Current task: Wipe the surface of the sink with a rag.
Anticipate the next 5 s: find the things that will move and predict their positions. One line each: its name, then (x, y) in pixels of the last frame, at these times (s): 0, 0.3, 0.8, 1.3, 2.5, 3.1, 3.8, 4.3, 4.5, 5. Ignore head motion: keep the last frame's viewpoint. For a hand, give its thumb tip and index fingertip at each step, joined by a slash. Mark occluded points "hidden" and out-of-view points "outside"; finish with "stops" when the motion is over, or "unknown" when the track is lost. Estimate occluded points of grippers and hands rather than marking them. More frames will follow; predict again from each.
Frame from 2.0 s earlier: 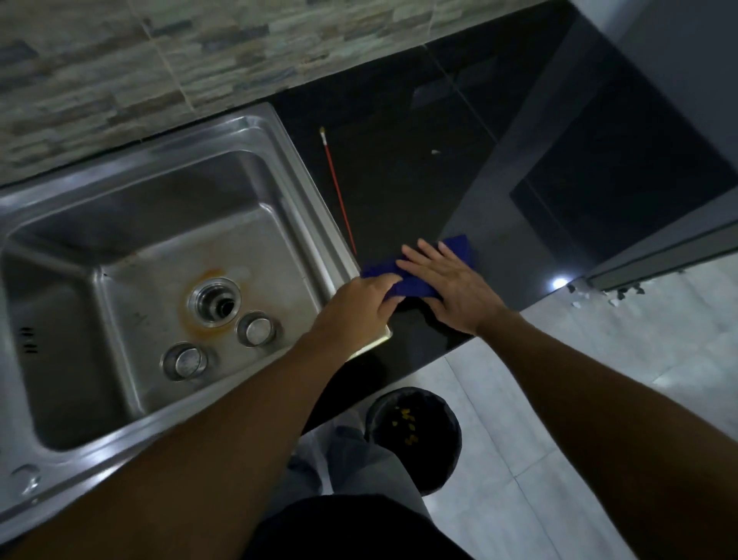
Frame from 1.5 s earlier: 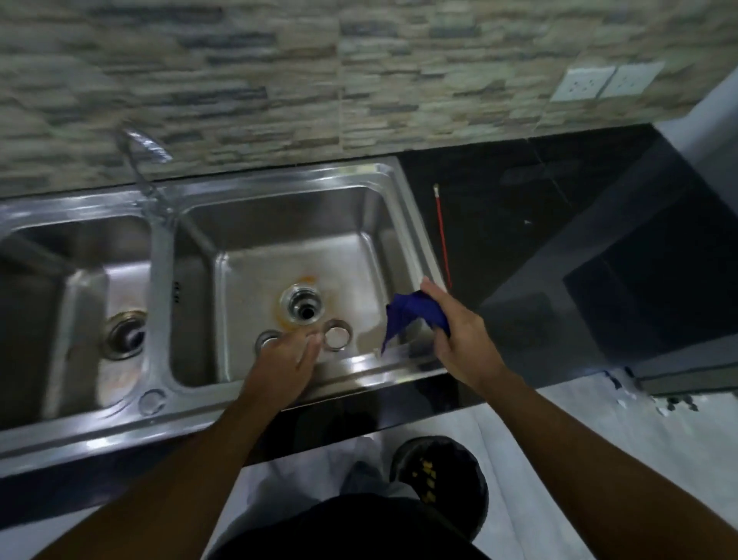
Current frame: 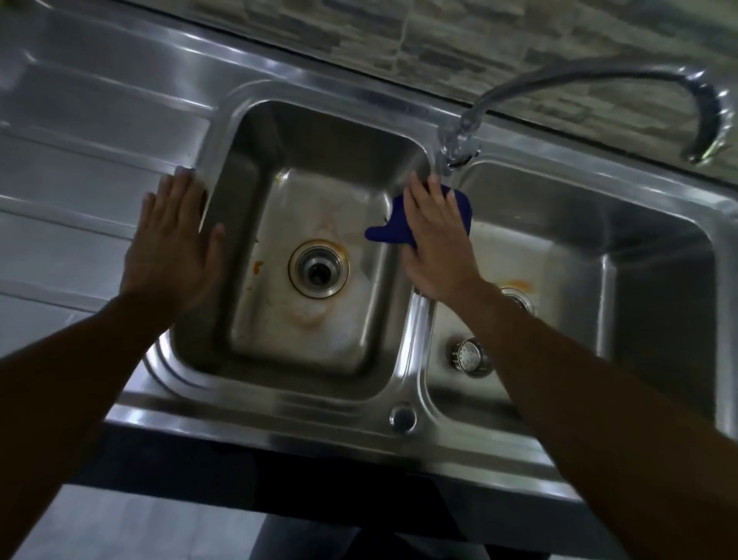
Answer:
blue rag: (422, 217) (413, 269) (322, 102) (346, 112) (370, 222) (201, 140) (170, 238) (282, 394) (340, 398) (383, 349)
left hand: (220, 223)/(196, 185) (219, 210)/(198, 171) (206, 209)/(199, 173) (207, 209)/(199, 172) (204, 207)/(200, 171) (84, 306)/(76, 264) (79, 315)/(69, 264) (128, 328)/(118, 273) (152, 328)/(146, 276) (147, 322)/(142, 272)
right hand: (405, 241)/(410, 186) (402, 293)/(388, 254) (353, 116)/(352, 69) (350, 150)/(316, 83) (366, 237)/(362, 195) (210, 185)/(199, 127) (215, 277)/(163, 221) (324, 419)/(271, 391) (374, 432)/(324, 411) (409, 379)/(373, 366)

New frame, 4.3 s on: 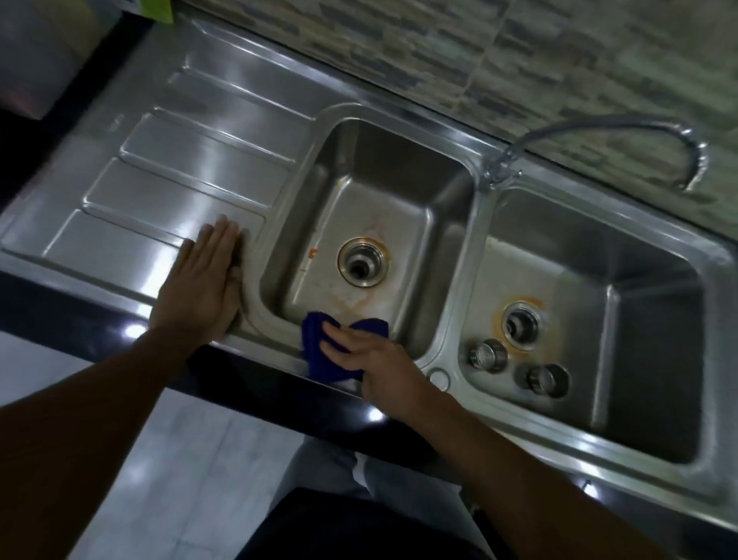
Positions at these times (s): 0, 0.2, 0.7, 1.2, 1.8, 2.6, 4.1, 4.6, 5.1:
blue rag: (339, 346) (386, 358) (425, 323) (416, 229) (403, 216) (412, 211) (354, 312) (368, 229) (368, 275)
left hand: (236, 269)/(232, 227) (252, 273)/(250, 234) (252, 266)/(248, 230) (285, 182)/(280, 147) (281, 174)/(286, 149) stops
right hand: (371, 373)/(331, 343) (411, 391)/(373, 365) (444, 351)/(417, 334) (425, 227)/(427, 210) (388, 222)/(410, 213) (397, 230)/(418, 210) (365, 331)/(350, 307) (342, 250)/(365, 226) (343, 304)/(369, 269)

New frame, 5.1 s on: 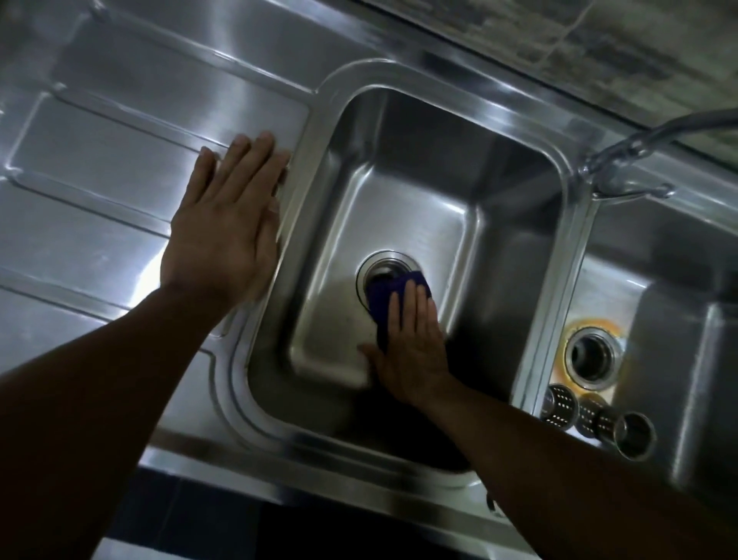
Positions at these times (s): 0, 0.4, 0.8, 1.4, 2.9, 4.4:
blue rag: (397, 303) (411, 296) (452, 215) (341, 377) (400, 385) (547, 251)
left hand: (267, 200)/(276, 149) (268, 200)/(274, 149) (270, 198)/(276, 148) (270, 200)/(276, 149) (300, 240)/(301, 190) (601, 284)/(596, 234)
right hand: (365, 343)/(397, 293) (388, 321)/(419, 291) (427, 237)/(465, 214) (364, 401)/(356, 372) (421, 398)/(394, 348) (506, 286)/(526, 250)

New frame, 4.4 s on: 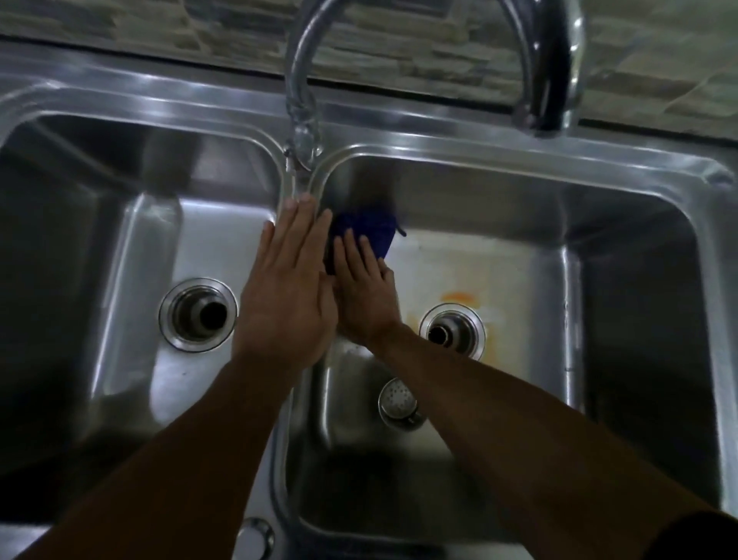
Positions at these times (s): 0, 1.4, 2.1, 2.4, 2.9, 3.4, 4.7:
blue rag: (363, 237) (561, 278) (396, 254) (555, 274) (372, 254) (553, 323) (528, 342)
metal drain strainer basket: (496, 413) (496, 413) (496, 413) (496, 413) (496, 413) (496, 413) (473, 469)
left hand: (320, 263)/(319, 209) (322, 266)/(315, 212) (325, 269)/(318, 212) (325, 269)/(318, 212) (325, 264)/(320, 211) (402, 331)/(412, 275) (500, 515)/(465, 415)
right hand: (331, 284)/(342, 242) (513, 288)/(546, 270) (396, 280)/(404, 240) (528, 293)/(561, 268) (357, 283)/(372, 245) (542, 353)/(561, 313) (534, 374)/(533, 332)

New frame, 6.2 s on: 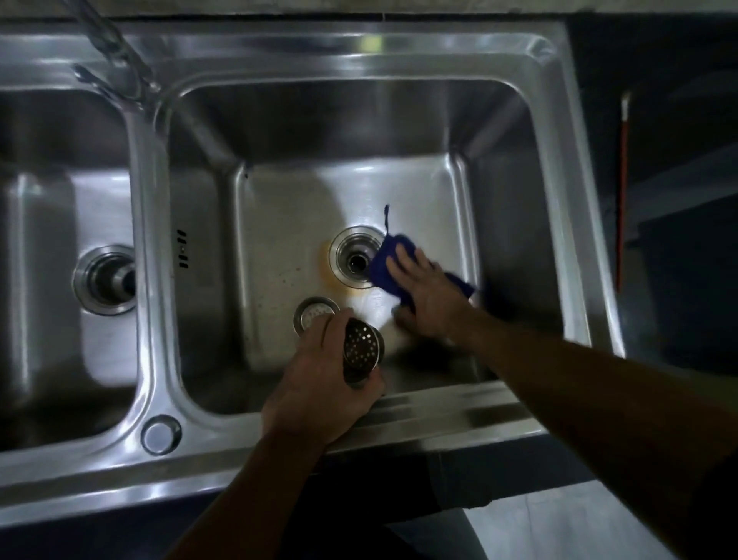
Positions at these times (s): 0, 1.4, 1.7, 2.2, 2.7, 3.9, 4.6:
blue rag: (406, 270) (414, 269) (438, 261) (462, 291) (441, 298) (356, 317) (307, 321)
metal drain strainer basket: (360, 349) (391, 218) (396, 221) (419, 195) (408, 198) stops
metal drain strainer basket: (316, 316) (316, 316) (316, 316) (316, 316) (316, 316) (248, 239) (243, 239)
left hand: (382, 374)/(350, 308) (398, 231)/(383, 203) (419, 239)/(410, 218) (429, 220)/(411, 169) (404, 226)/(374, 189) (248, 273)/(232, 203) (244, 265)/(226, 203)
right hand: (402, 310)/(392, 260) (415, 276)/(399, 236) (438, 270)/(428, 229) (461, 306)/(444, 258) (449, 315)/(434, 273) (381, 345)/(343, 326) (315, 351)/(282, 339)

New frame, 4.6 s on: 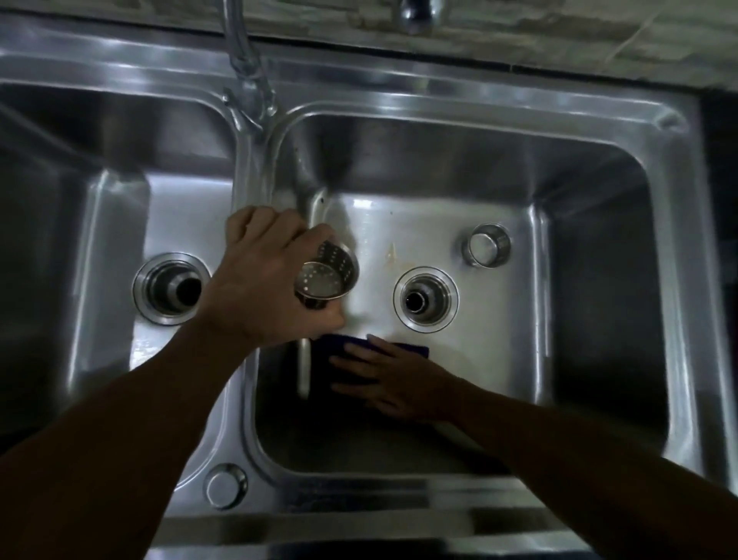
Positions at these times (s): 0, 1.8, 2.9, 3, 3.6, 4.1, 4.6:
blue rag: (363, 360) (363, 368) (350, 363) (377, 368) (376, 285) (490, 373) (424, 336)
metal drain strainer basket: (325, 272) (318, 240) (312, 241) (313, 243) (313, 250) (316, 253) (323, 257)
left hand: (333, 305)/(322, 237) (335, 259)/(298, 202) (329, 271)/(293, 204) (328, 274)/(295, 208) (329, 275)/(300, 212) (330, 279)/(304, 217) (336, 294)/(314, 218)
right hand: (368, 394)/(336, 376) (368, 387)/(338, 376) (362, 387)/(331, 370) (388, 393)/(359, 377) (346, 301)/(329, 269) (500, 401)/(469, 371) (431, 372)/(422, 327)

